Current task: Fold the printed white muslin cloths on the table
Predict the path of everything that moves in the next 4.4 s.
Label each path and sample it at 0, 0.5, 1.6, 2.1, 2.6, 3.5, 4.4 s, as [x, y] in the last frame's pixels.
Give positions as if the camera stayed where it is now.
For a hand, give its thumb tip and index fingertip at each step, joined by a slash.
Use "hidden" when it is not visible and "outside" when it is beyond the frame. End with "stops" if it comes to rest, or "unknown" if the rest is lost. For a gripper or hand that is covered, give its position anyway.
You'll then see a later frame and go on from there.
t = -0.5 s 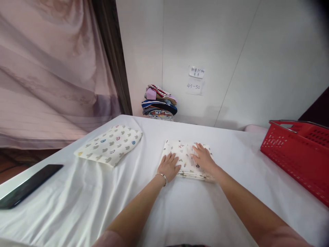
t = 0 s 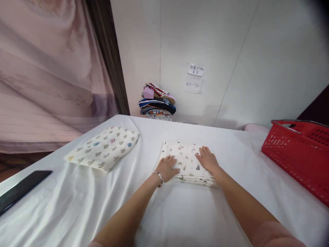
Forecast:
white muslin cloth with small prints: [187, 162] [188, 162] [189, 165] [190, 164] [188, 153] [189, 151] [190, 151]
left hand: [179, 168]/[177, 159] [179, 150]/[175, 144] [178, 150]/[175, 144] [170, 146]/[165, 141] [172, 139]/[167, 135] [168, 156]/[165, 153] [171, 157]/[171, 151]
right hand: [197, 154]/[199, 149] [197, 155]/[199, 149] [196, 150]/[196, 146] [205, 154]/[208, 147] [206, 145]/[209, 140] [199, 169]/[196, 160] [199, 169]/[194, 163]

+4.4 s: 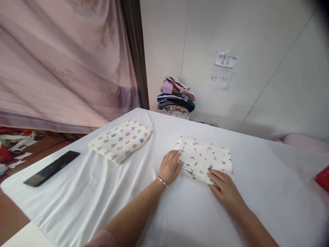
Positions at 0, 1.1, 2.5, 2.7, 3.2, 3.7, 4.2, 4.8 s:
left hand: [181, 163]/[182, 155] [195, 172]/[196, 161] [187, 166]/[187, 170] [187, 166]/[187, 170] [187, 165]/[186, 170] [186, 165]/[186, 170] [187, 165]/[186, 170] [192, 173]/[192, 176]
right hand: [212, 184]/[207, 175] [218, 178]/[214, 176] [180, 147]/[182, 139] [178, 147]/[180, 140] [212, 157]/[213, 151] [222, 164]/[227, 157] [225, 176]/[232, 167] [224, 184]/[223, 171]

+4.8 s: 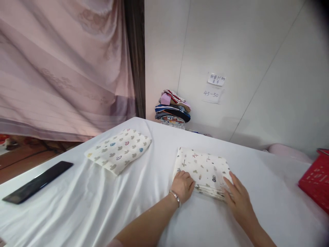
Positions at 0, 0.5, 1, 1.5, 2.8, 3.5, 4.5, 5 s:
white muslin cloth with small prints: [202, 172] [204, 172] [204, 173] [205, 174] [204, 174] [206, 181] stops
left hand: [194, 182]/[193, 185] [177, 172]/[177, 175] [177, 176]/[174, 176] [175, 177]/[174, 171] [179, 184]/[184, 183] [189, 193]/[191, 191] [193, 193]/[192, 195] [195, 197]/[196, 196]
right hand: [223, 191]/[222, 179] [215, 199]/[212, 184] [216, 199]/[212, 185] [220, 200]/[216, 187] [229, 200]/[222, 188] [223, 207]/[214, 197] [224, 204]/[217, 202] [220, 205]/[213, 200]

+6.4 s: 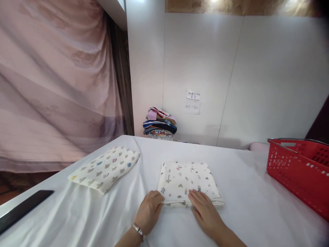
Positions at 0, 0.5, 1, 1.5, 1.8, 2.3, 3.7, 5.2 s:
white muslin cloth with small prints: [187, 183] [187, 180] [187, 182] [186, 183] [187, 182] [186, 184] [187, 175] [186, 172]
left hand: [162, 202]/[165, 203] [182, 209]/[181, 187] [183, 205]/[181, 188] [180, 190]/[175, 178] [181, 188]/[176, 177] [178, 174]/[173, 166] [165, 177]/[159, 169] [180, 185]/[180, 186]
right hand: [195, 209]/[187, 195] [192, 197]/[187, 188] unknown

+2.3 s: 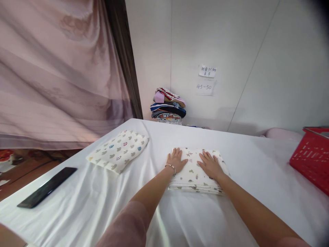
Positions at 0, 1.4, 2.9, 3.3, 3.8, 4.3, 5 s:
white muslin cloth with small prints: [195, 169] [196, 161] stops
left hand: [187, 159]/[182, 151] [174, 162]/[168, 153] [189, 171]/[189, 172] [189, 171]/[190, 173] [189, 174]/[190, 173] [189, 174]/[190, 175] [193, 177]/[196, 176]
right hand: [198, 162]/[199, 155] [220, 172]/[225, 163] [207, 175]/[203, 174] [208, 175]/[204, 175] [207, 176]/[203, 176] [207, 177]/[203, 176] [219, 172]/[218, 177]

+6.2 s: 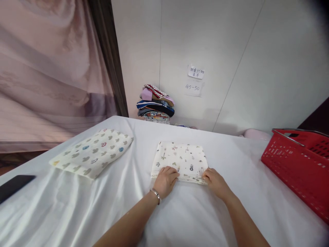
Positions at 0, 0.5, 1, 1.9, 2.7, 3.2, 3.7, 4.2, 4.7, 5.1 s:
left hand: [176, 178]/[181, 177] [177, 178]/[180, 177] [166, 172]/[164, 176] [153, 172]/[152, 172] [154, 172]/[153, 170] [154, 174]/[154, 170] [154, 172]/[154, 168] [154, 171]/[155, 165] [162, 181]/[169, 171] [161, 181]/[169, 171]
right hand: [206, 175]/[206, 182] [196, 179]/[193, 171] [196, 183]/[192, 171] [197, 183]/[192, 173] [166, 163]/[164, 155] [158, 156]/[159, 150] [164, 162]/[163, 156] [203, 183]/[201, 172] [208, 183]/[199, 172] [210, 180]/[199, 169]

